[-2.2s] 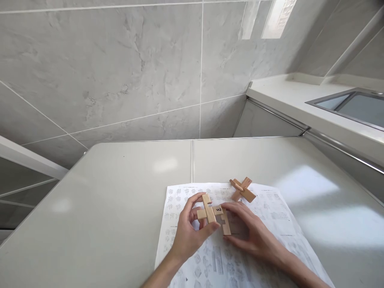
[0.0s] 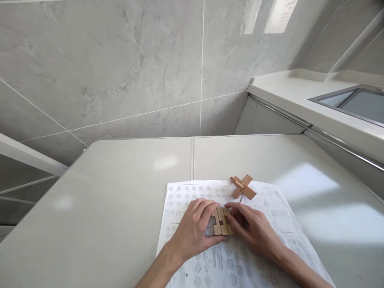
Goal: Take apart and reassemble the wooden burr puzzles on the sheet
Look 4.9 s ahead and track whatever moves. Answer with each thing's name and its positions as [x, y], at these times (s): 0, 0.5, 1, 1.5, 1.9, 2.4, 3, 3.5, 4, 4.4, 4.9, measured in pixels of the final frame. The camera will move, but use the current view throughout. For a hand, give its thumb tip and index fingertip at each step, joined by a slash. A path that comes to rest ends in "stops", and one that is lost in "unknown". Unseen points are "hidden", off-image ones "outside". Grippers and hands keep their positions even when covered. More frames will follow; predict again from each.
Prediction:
light wooden notched bar: [217, 224] [205, 222] [175, 195] [174, 197] [170, 195] stops
light wooden notched bar: [223, 222] [211, 220] [179, 193] [177, 194] stops
light wooden notched bar with a number: [229, 222] [217, 218] [184, 190] [182, 191] stops
left hand: [229, 244]/[225, 206] [226, 235]/[222, 205] [188, 197]/[183, 180] [187, 196]/[183, 179] [221, 232]/[221, 232] [220, 230]/[219, 236] [220, 229]/[220, 235] stops
right hand: [229, 214]/[225, 209] [229, 217]/[221, 213] [229, 216]/[224, 219] [229, 217]/[224, 219] [229, 214]/[224, 217] [231, 206]/[237, 222] [245, 191]/[248, 213] [244, 189]/[244, 208] [245, 188]/[243, 205] [252, 184]/[243, 202] [244, 189]/[242, 204]

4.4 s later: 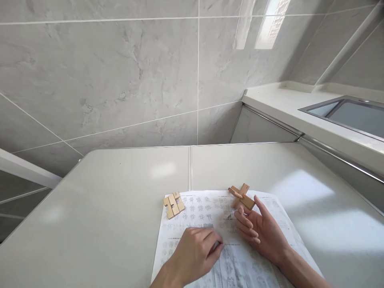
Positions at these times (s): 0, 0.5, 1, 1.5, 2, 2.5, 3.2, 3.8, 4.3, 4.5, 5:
brown wooden slat with a closed slot: [241, 197] [245, 198] [250, 201] [243, 209] [237, 224] [229, 249] [229, 251] [214, 227] [216, 228] [216, 228] [215, 225]
brown wooden slat with a side notch: [247, 202] [245, 199] [250, 201] [243, 211] [240, 227] [236, 248] [236, 248] [217, 223] [220, 224] [220, 224] [219, 221]
brown wooden notched slat marked 3: [243, 190] [247, 197] [250, 200] [243, 209] [235, 229] [228, 258] [229, 261] [211, 238] [213, 240] [215, 242] [215, 238]
left hand: [219, 243]/[220, 250] [219, 243]/[220, 250] [220, 243]/[220, 250] [218, 242]/[222, 238] [214, 235]/[218, 214] outside/[225, 220] outside/[228, 227] [216, 260]/[213, 213] [222, 266]/[213, 215] [226, 269]/[213, 216] [222, 258]/[213, 214]
right hand: [251, 195]/[243, 215] [243, 201]/[241, 217] [240, 205]/[237, 216] [235, 218]/[226, 230] [231, 239]/[230, 260] [226, 257]/[237, 273] [226, 257]/[232, 265] [232, 241]/[229, 254] [223, 238]/[234, 252] [223, 237]/[236, 251] [223, 233]/[233, 249]

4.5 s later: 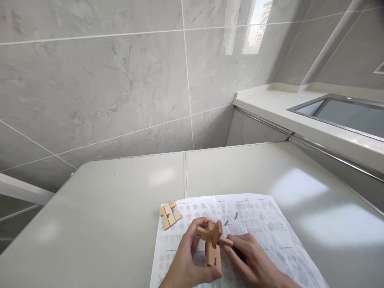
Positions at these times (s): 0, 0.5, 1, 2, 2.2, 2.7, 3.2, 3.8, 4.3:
brown wooden slat with a closed slot: [214, 238] [213, 234] [194, 222] [187, 222] [190, 220] [191, 220] [192, 220] [197, 225] [200, 227]
brown wooden slat with a side notch: [217, 233] [216, 230] [192, 223] [215, 224] [220, 219] [216, 227] [216, 224] [214, 232] [214, 232]
brown wooden notched slat marked 3: [213, 253] [213, 248] [192, 229] [182, 228] [185, 229] [182, 224] [183, 224] [190, 227] [194, 240]
left hand: [225, 282]/[210, 225] [219, 271]/[209, 223] [182, 226]/[197, 219] [172, 222]/[191, 216] [175, 225]/[194, 215] [171, 217]/[195, 209] [173, 219]/[195, 211] [184, 232]/[202, 216] [192, 245]/[207, 221]
right hand: [221, 247]/[235, 260] [221, 242]/[232, 259] [208, 245]/[201, 213] [219, 240]/[200, 205] [224, 234]/[208, 207] [218, 242]/[203, 216] [222, 244]/[203, 218] [211, 229]/[193, 217] [208, 245]/[186, 231]

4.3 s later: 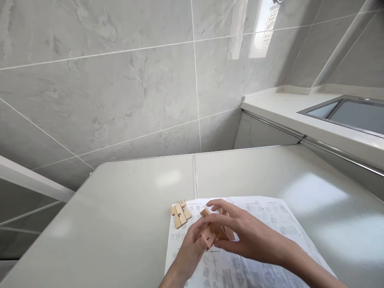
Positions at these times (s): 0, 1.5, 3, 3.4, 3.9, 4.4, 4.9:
brown wooden slat with a closed slot: [212, 223] [211, 222] [214, 220] [219, 230] [216, 231] [213, 229] [215, 237]
brown wooden notched slat marked 3: [208, 234] [207, 235] [216, 223] [233, 204] [240, 213] [242, 224] [236, 225]
left hand: [206, 238]/[218, 218] [209, 237]/[217, 215] [216, 221]/[221, 234] [220, 225]/[223, 228] [215, 228]/[209, 212] [208, 226]/[209, 209] [208, 228]/[214, 218]
right hand: [220, 240]/[199, 226] [219, 233]/[199, 224] [222, 232]/[222, 238] [224, 210]/[242, 224] [248, 222]/[252, 221] [244, 219]/[253, 229] [233, 214]/[242, 224]

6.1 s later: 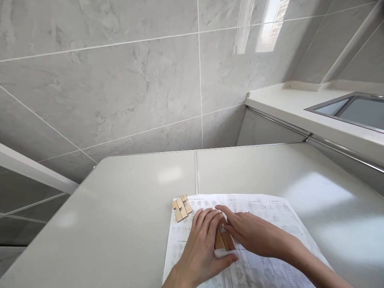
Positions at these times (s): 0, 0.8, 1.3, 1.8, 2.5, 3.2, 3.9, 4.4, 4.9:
light wooden notched bar: [177, 210] [176, 208] [173, 207] [173, 207] [171, 206] [175, 202] [178, 211] stops
brown wooden slat with a closed slot: [218, 238] [189, 238] [173, 239] stops
brown wooden slat with a side notch: [226, 238] [199, 240] [182, 241] stops
brown wooden notched slat marked 3: [231, 239] [209, 242] [192, 244] stops
left hand: [236, 259]/[227, 216] [182, 203]/[185, 202] [177, 197]/[179, 196] [174, 201]/[179, 194] [173, 202]/[172, 198] [177, 202]/[177, 197] [193, 217]/[188, 195] [191, 212]/[188, 196] [190, 211]/[184, 193]
right hand: [230, 226]/[217, 218] [216, 238]/[202, 218] [209, 254]/[191, 243] [208, 251]/[202, 258] [207, 244]/[196, 252] [204, 240]/[199, 249] stops

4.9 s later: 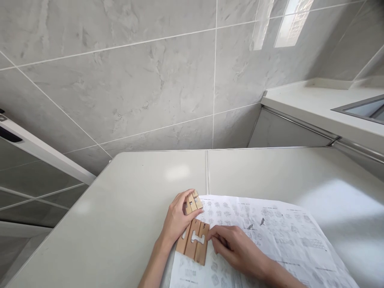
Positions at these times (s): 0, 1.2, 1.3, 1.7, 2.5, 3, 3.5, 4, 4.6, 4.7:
light wooden notched bar: [188, 205] [219, 224] [220, 223] [213, 213] [217, 218] [218, 217] [218, 217] [218, 214] [221, 222] [222, 223]
light wooden notched bar: [193, 202] [227, 225] [229, 225] [235, 216] [240, 213] hidden hidden hidden hidden hidden
light wooden notched bar with a number: [197, 200] [236, 226] [237, 227] [240, 217] [241, 209] [237, 208] [232, 210] [227, 226] [220, 224] [221, 225]
left hand: [200, 209]/[195, 191] [234, 246]/[216, 198] [233, 244]/[218, 202] [223, 227]/[209, 198] [233, 235]/[217, 203] [233, 235]/[216, 203] [234, 234]/[217, 202] [233, 235]/[217, 203] [235, 239]/[219, 205] [236, 241]/[219, 206]
right hand: [216, 240]/[208, 247] [223, 209]/[211, 215] [224, 209]/[214, 218] [223, 211]/[234, 223] [238, 211]/[248, 221] [232, 210]/[248, 224] [231, 206]/[243, 224] [231, 222]/[225, 216] [226, 221]/[233, 227] [226, 222]/[233, 226]

